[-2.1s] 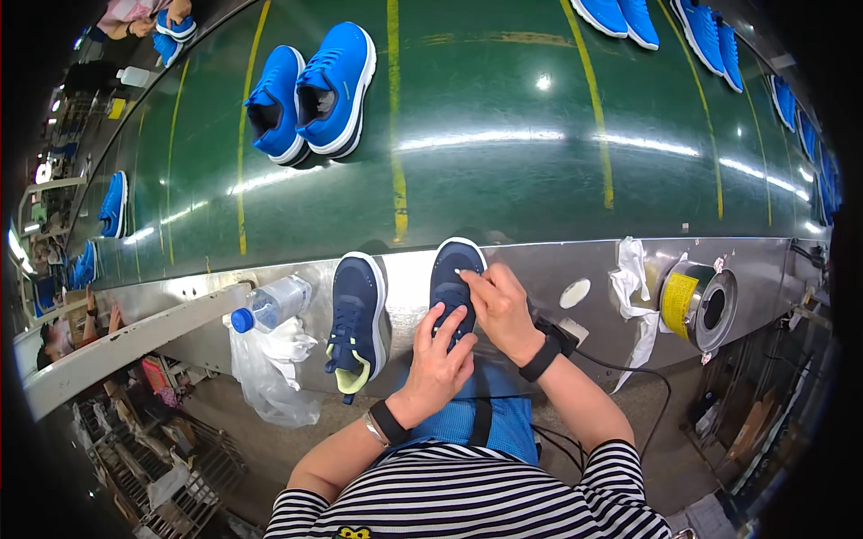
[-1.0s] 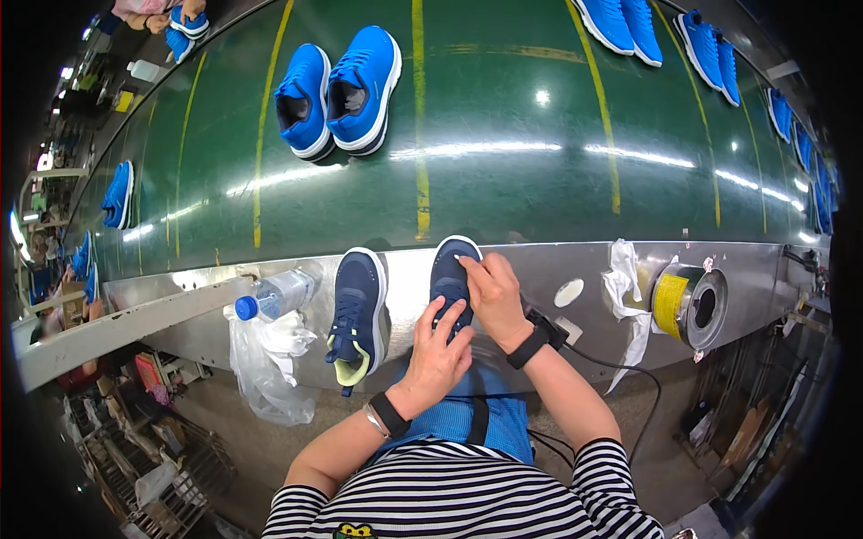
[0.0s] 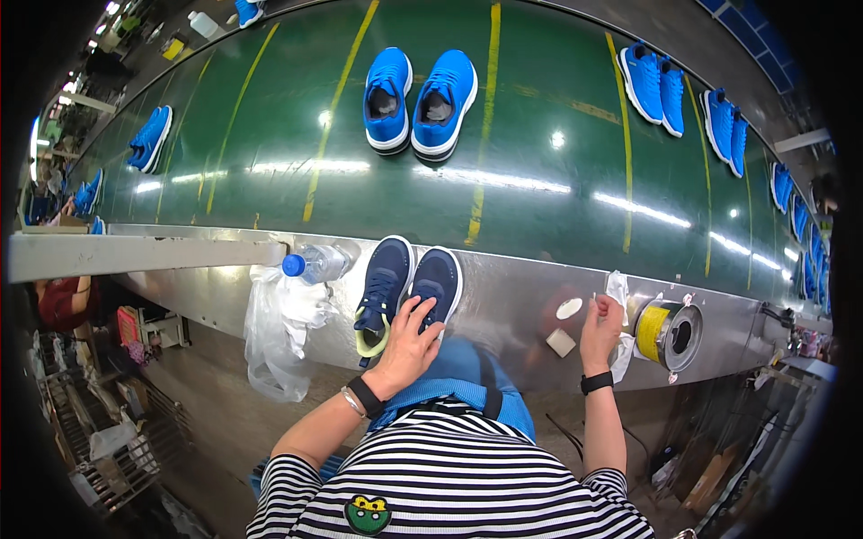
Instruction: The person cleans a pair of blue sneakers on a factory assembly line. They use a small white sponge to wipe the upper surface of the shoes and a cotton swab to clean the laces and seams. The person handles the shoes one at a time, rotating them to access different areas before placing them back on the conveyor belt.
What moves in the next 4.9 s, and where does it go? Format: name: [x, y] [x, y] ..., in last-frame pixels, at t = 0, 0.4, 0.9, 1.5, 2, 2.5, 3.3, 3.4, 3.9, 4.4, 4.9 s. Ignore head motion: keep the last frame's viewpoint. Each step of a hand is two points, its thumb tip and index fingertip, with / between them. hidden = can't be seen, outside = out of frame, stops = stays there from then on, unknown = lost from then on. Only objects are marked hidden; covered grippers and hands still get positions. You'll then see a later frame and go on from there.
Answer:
navy sneaker (right foot): [433, 294] [411, 294] [413, 296] [412, 315] stops
bright blue sneaker (left foot): [387, 100] [387, 100] [410, 98] [506, 289] [486, 300] [496, 299] [495, 307] [498, 308] [494, 303] [497, 300] [478, 313]
bright blue sneaker (right foot): [444, 104] [444, 104] [462, 91] [566, 302] [558, 304] [561, 301] [577, 319] [581, 320] [570, 303] [545, 299] [539, 307]
left hand: [434, 344]/[441, 327] [417, 349]/[422, 332] [421, 349]/[427, 330] [479, 352]/[457, 301] [464, 332]/[460, 310] [474, 331]/[474, 308] [463, 339]/[460, 301] [466, 340]/[457, 296] [455, 352]/[469, 307] [480, 357]/[476, 313] [447, 317]/[441, 307]
right hand: [593, 304]/[599, 299] [466, 196]/[462, 168] [433, 143]/[435, 126] [518, 375]/[525, 342] [553, 340]/[558, 313] [562, 335]/[558, 319] [580, 344]/[578, 319] [583, 343]/[586, 313] [567, 354]/[594, 305] [533, 357]/[556, 309] [553, 332]/[559, 301]

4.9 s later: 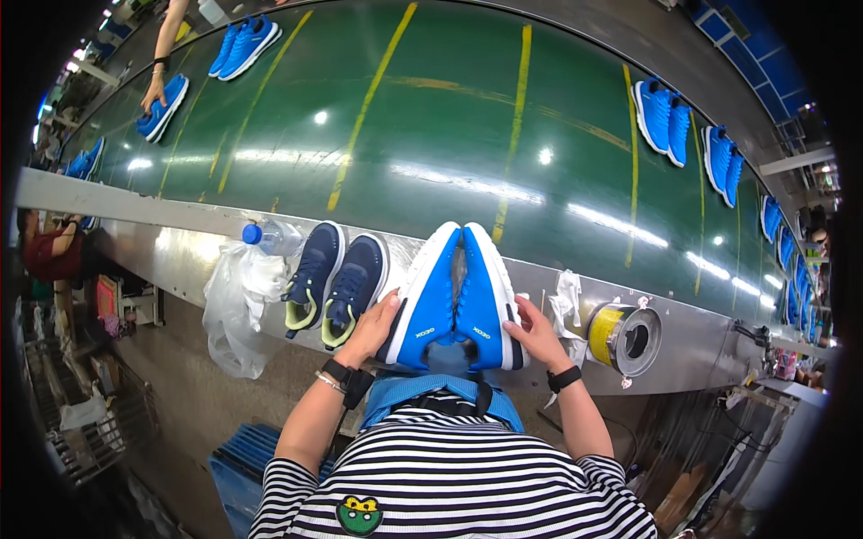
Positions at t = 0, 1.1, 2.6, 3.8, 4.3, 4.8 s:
navy sneaker (right foot): [355, 290] [355, 290] [355, 290] [355, 290] [355, 290] [377, 297]
navy sneaker (left foot): [314, 276] [314, 276] [314, 276] [314, 276] [314, 276] [349, 274]
bright blue sneaker (left foot): [423, 296] [442, 297] [441, 253] [600, 162] [618, 191] [618, 191]
bright blue sneaker (right foot): [485, 296] [513, 302] [535, 262] [629, 184] [651, 207] [651, 207]
left hand: [395, 300]/[394, 292] [394, 302]/[402, 285] [408, 238]/[435, 236] [590, 202]/[583, 195] [478, 349]/[479, 325] [332, 312]/[327, 285]
right hand: [502, 326]/[513, 297] [540, 325]/[524, 302] [569, 261]/[539, 246] [609, 222]/[613, 216] [536, 274]/[534, 263] [389, 340]/[414, 305]

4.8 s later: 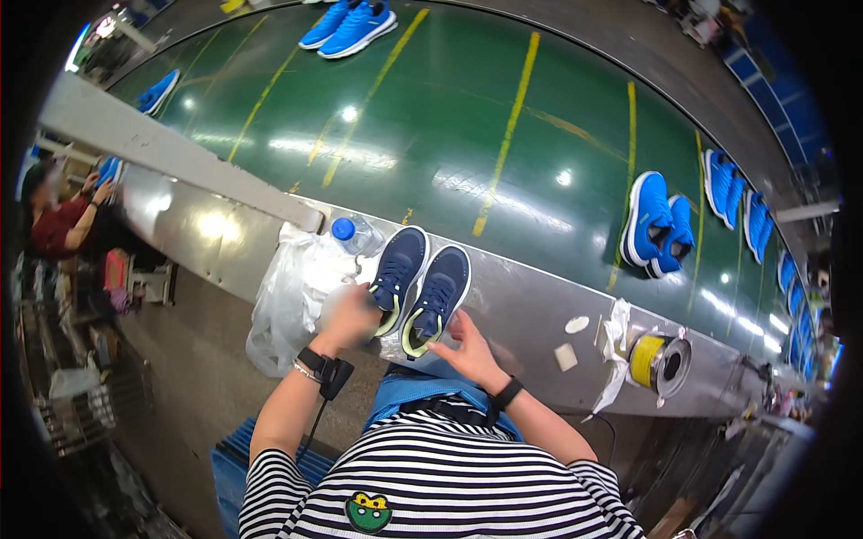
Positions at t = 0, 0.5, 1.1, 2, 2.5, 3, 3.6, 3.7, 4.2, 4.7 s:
navy sneaker (right foot): [437, 300] [476, 310] [479, 304] [483, 294] [479, 297] hidden hidden hidden [478, 295] [478, 295]
navy sneaker (left foot): [396, 276] [428, 286] [427, 288] [419, 286] stops
cotton swab: hidden [594, 329] [594, 329] [576, 320] [504, 289] [501, 285] [501, 283] [501, 283] [504, 284] [508, 285]
left hand: [376, 313]/[371, 285] [396, 322]/[404, 283] [393, 322]/[403, 287] [469, 347]/[489, 317] [470, 349]/[490, 318] unknown
right hand: [434, 345]/[458, 312] [462, 349]/[499, 319] [564, 353]/[563, 349] [572, 324]/[573, 326] [502, 299]/[505, 291] [499, 297]/[500, 291] [499, 295]/[499, 290] [499, 295]/[499, 290] [502, 294]/[503, 289] [506, 291]/[503, 292]

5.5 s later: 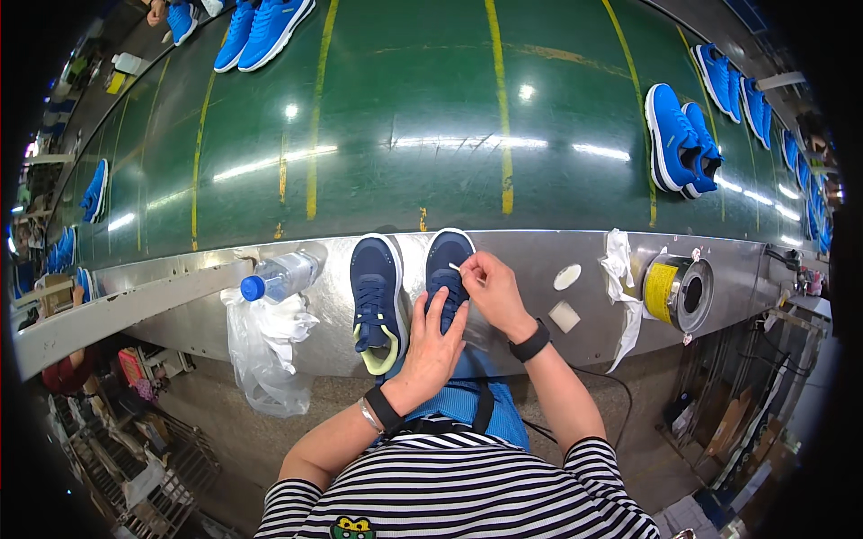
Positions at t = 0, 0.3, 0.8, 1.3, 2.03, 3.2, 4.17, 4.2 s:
navy sneaker (right foot): [448, 283] [447, 282] [447, 281] [446, 280] [444, 281] [405, 305] stops
cotton swab: [456, 268] [496, 260] [467, 250] [467, 251] [467, 249] [329, 285] [311, 277] [311, 277]
clear plastic bottle with blue cap: [285, 275] [285, 275] [285, 275] [285, 275] [285, 275] [267, 255] [227, 252] [227, 252]
right hand: [463, 270]/[464, 270] [498, 265]/[496, 265] [472, 255]/[473, 253] [470, 252]/[473, 252] [474, 255]/[474, 252] [337, 294]/[336, 287] [317, 281]/[317, 281] [316, 281]/[316, 281]

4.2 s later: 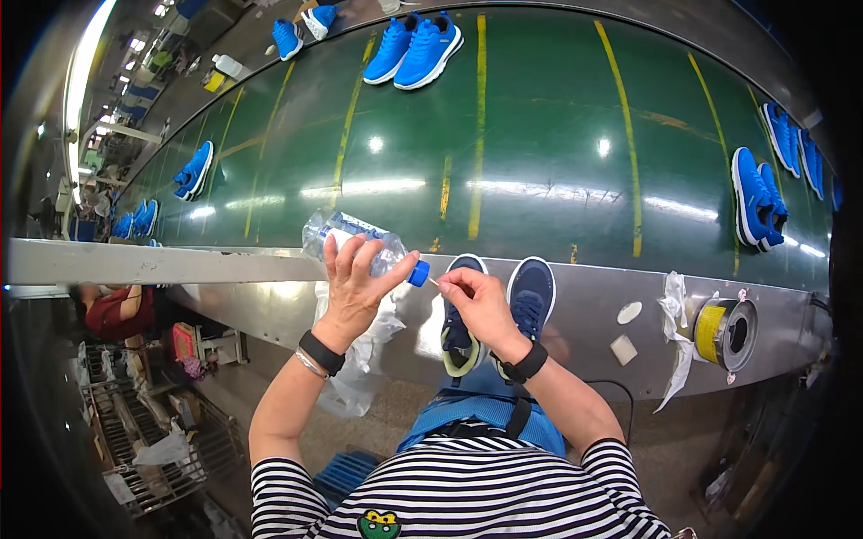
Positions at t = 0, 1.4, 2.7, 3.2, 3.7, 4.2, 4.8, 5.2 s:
cotton swab: [436, 282] [545, 294] stops
clear plastic bottle with blue cap: [361, 247] [395, 284] stops
left hand: [375, 271]/[415, 259] [530, 363]/[541, 335] stops
right hand: [440, 285]/[438, 286] [546, 298]/[546, 293] stops

